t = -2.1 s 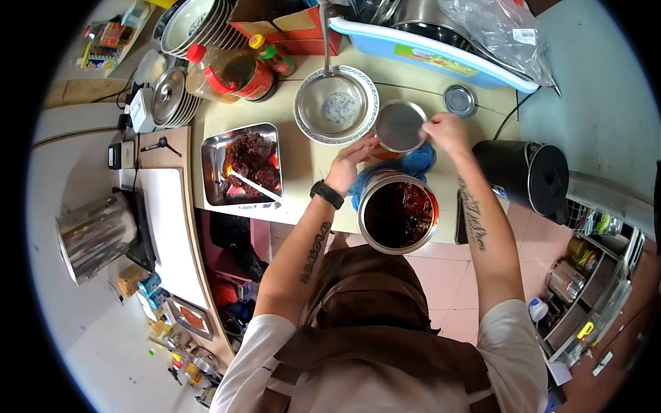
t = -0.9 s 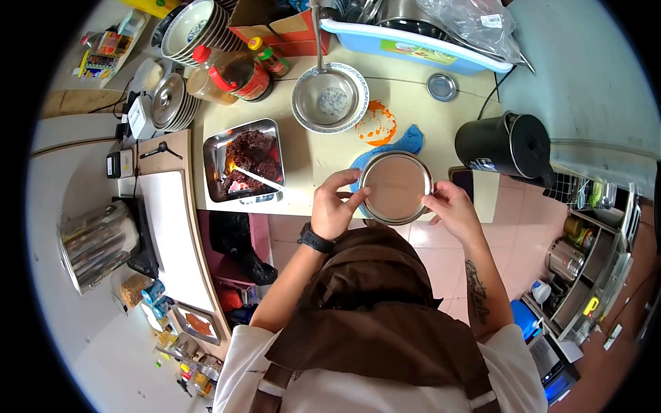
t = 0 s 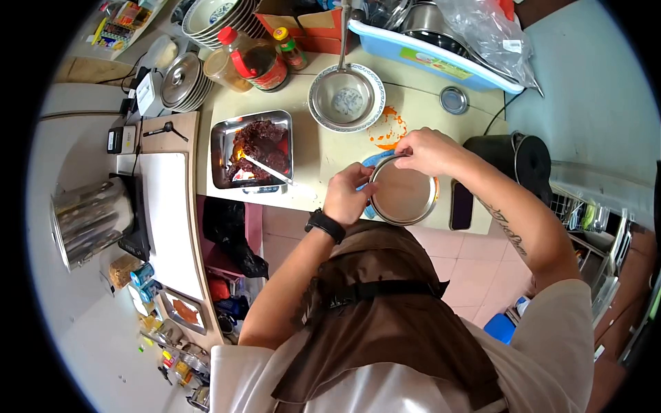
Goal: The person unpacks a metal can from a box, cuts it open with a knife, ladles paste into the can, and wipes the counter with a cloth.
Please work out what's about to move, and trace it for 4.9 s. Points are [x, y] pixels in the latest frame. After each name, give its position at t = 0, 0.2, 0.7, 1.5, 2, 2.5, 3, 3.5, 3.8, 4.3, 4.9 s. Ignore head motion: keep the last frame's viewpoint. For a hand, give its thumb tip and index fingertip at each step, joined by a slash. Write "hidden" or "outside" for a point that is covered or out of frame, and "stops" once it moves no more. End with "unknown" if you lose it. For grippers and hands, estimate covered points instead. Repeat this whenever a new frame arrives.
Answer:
large metal can of chili paste: [403, 192] [401, 191] [403, 188] [403, 190] [404, 191] [408, 187] [334, 265] [300, 254] [305, 216] [311, 173] hidden
round metal can lid: [403, 190] [401, 189] [406, 191] [403, 189] [403, 190] [406, 190] [339, 274] [301, 255] [305, 215] [314, 170] hidden
left hand: [376, 186]/[372, 177] [376, 182]/[370, 175] [390, 216]/[372, 171] [375, 181]/[371, 176] [379, 196]/[368, 176] [400, 227]/[379, 156] [344, 299]/[304, 249] [308, 266]/[290, 254] [314, 224]/[296, 216] [321, 177]/[304, 176] [329, 236]/[329, 231]
right hand: [401, 164]/[404, 154] [398, 164]/[400, 156] [425, 210]/[429, 183] [431, 185]/[425, 185] [434, 186]/[429, 185] [459, 160]/[442, 146] [384, 217]/[354, 193] [310, 219]/[308, 224] [309, 185]/[308, 192] [310, 163]/[309, 159] [325, 242]/[327, 236]

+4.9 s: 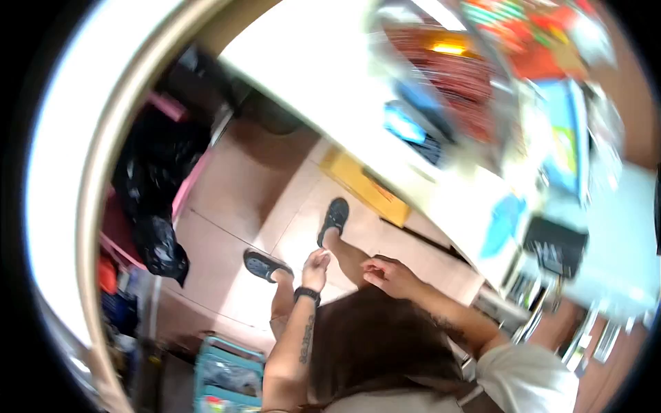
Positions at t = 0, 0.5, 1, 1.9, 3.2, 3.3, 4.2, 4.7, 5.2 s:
blue cloth: [503, 224] [498, 210] [525, 170] [532, 212] [509, 223] [521, 198] [522, 139] [532, 136] [493, 217]
left hand: [328, 258]/[325, 250] [419, 314]/[410, 301] [391, 354]/[376, 344] [351, 339]/[335, 324] [568, 185]/[540, 177] [567, 218]/[539, 210] [447, 307]/[437, 297] [413, 330]/[400, 323] [435, 325]/[420, 315]
right hand: [366, 277]/[366, 266] [503, 212]/[523, 206] [524, 169]/[539, 148] [544, 214]/[549, 206] [514, 238]/[517, 218] [524, 200]/[530, 181] [525, 130]/[530, 116] [533, 135]/[535, 124] [502, 227]/[503, 216]

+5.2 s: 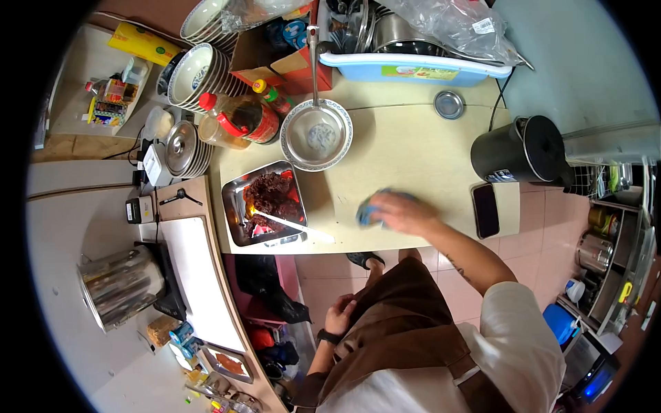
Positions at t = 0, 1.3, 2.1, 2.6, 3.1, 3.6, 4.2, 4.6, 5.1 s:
blue cloth: [384, 210] [479, 82] [588, 142] [474, 99] [498, 95] [495, 95] [485, 100] [506, 106] [458, 110]
small round steel lid: [449, 104] [449, 104] [449, 104] [416, 109] [460, 122] [419, 123] [395, 101] stops
left hand: [353, 302]/[351, 297] [358, 288]/[356, 281] [465, 119]/[468, 97] [410, 132]/[414, 99] [454, 145]/[465, 124] [414, 141]/[425, 115] [394, 117]/[404, 87] stops
right hand: [386, 217]/[374, 214] [489, 77]/[490, 76] [594, 148]/[595, 133] [469, 112]/[474, 101] [493, 104]/[504, 99] [490, 97]/[499, 94] [460, 110]/[473, 99] [484, 86]/[499, 88] [441, 111]/[444, 108]

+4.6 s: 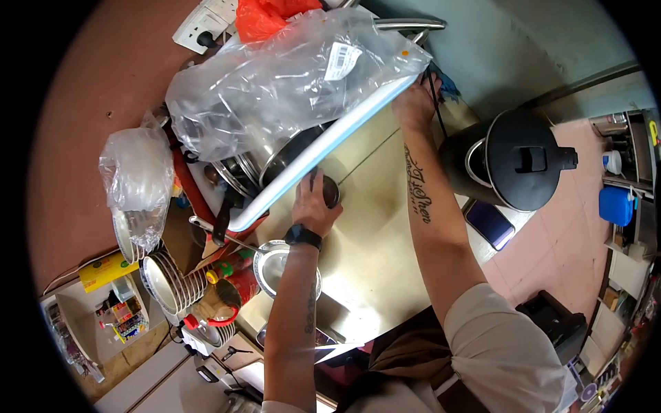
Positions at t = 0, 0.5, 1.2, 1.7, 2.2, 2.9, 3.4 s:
blue cloth: [442, 87] [393, 144] [435, 80] [388, 140] [424, 291] [408, 218] [408, 101]
left hand: [337, 205]/[321, 169] [336, 206]/[319, 168] [337, 207]/[321, 176] [388, 266]/[369, 239] [401, 322]/[384, 294] [284, 159]/[301, 150] [266, 154]/[284, 142]
right hand: [402, 85]/[420, 71] [377, 163]/[377, 153] [401, 84]/[401, 76] [372, 159]/[366, 157] [444, 272]/[432, 271] [408, 214]/[403, 203] [376, 115]/[372, 99]

